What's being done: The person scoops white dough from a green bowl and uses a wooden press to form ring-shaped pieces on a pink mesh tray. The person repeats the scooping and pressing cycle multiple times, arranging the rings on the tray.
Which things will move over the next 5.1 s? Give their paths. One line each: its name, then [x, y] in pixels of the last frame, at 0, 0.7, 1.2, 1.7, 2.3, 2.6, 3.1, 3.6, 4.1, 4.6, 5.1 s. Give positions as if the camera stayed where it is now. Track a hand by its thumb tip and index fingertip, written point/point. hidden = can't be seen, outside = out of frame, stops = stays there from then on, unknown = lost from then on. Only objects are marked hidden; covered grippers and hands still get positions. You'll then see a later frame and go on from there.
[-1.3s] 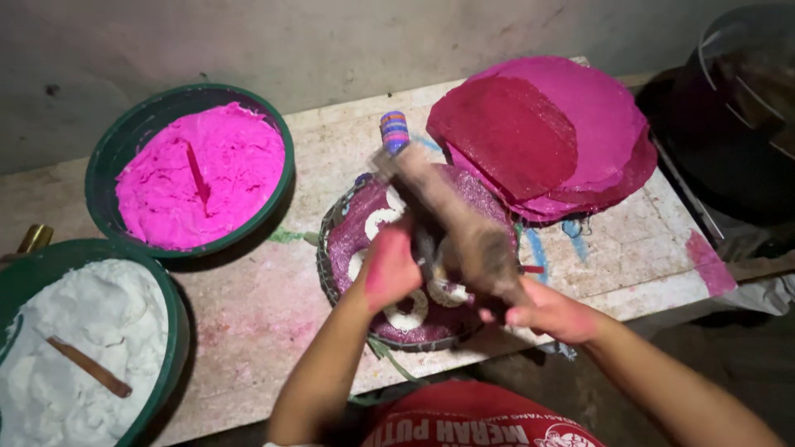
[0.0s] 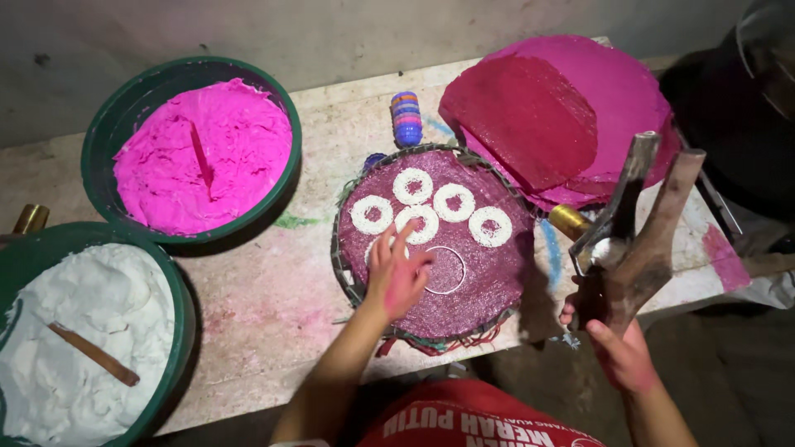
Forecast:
wooden dough press with brass nozzle: [625, 255] [462, 263] [434, 242] [425, 251] [417, 240] [434, 248] [459, 233] [502, 211] [564, 254] [596, 271] [592, 269]
left hand: [422, 270]/[427, 263] [355, 186]/[414, 168] [345, 212]/[358, 213] [340, 223]/[350, 229] [334, 204]/[341, 213] [354, 213]/[362, 220] [404, 227]/[425, 231] [417, 267]/[437, 247] [430, 291]/[439, 286] [435, 281]/[437, 279] [450, 291]/[418, 236]
right hand: [593, 323]/[580, 279] [518, 272]/[488, 303] [478, 240]/[501, 273] [456, 255]/[480, 276] [447, 250]/[460, 256] [467, 249]/[487, 267] [497, 244]/[503, 259] [540, 241]/[533, 266] [590, 287]/[545, 284] [616, 304]/[569, 310] [611, 302]/[566, 300]

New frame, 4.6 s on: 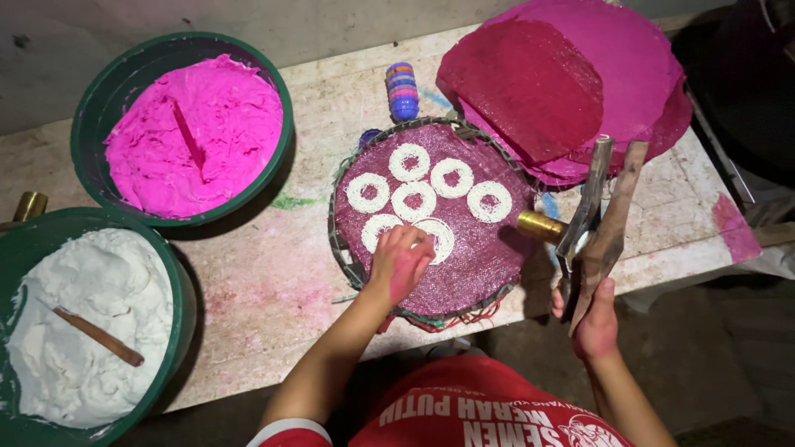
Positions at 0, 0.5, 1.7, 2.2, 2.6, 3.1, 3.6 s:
wooden dough press with brass nozzle: [593, 245] [588, 243] [597, 248] [594, 253] [593, 258] [436, 409] [273, 446]
thin white ring mold: [431, 241] [431, 241] [432, 237] [439, 233] [476, 245] [471, 250] [471, 250]
left hand: [429, 260]/[431, 258] [444, 269]/[409, 215] [455, 263]/[452, 229] [461, 258]/[423, 207] [503, 281]/[471, 206] [404, 354]/[412, 272] [244, 402]/[259, 340]
right hand: [612, 278]/[565, 285] [606, 276]/[562, 275] [613, 281]/[574, 275] [613, 287]/[573, 275] [595, 295]/[567, 284] [504, 428]/[492, 339] [391, 430]/[407, 395]

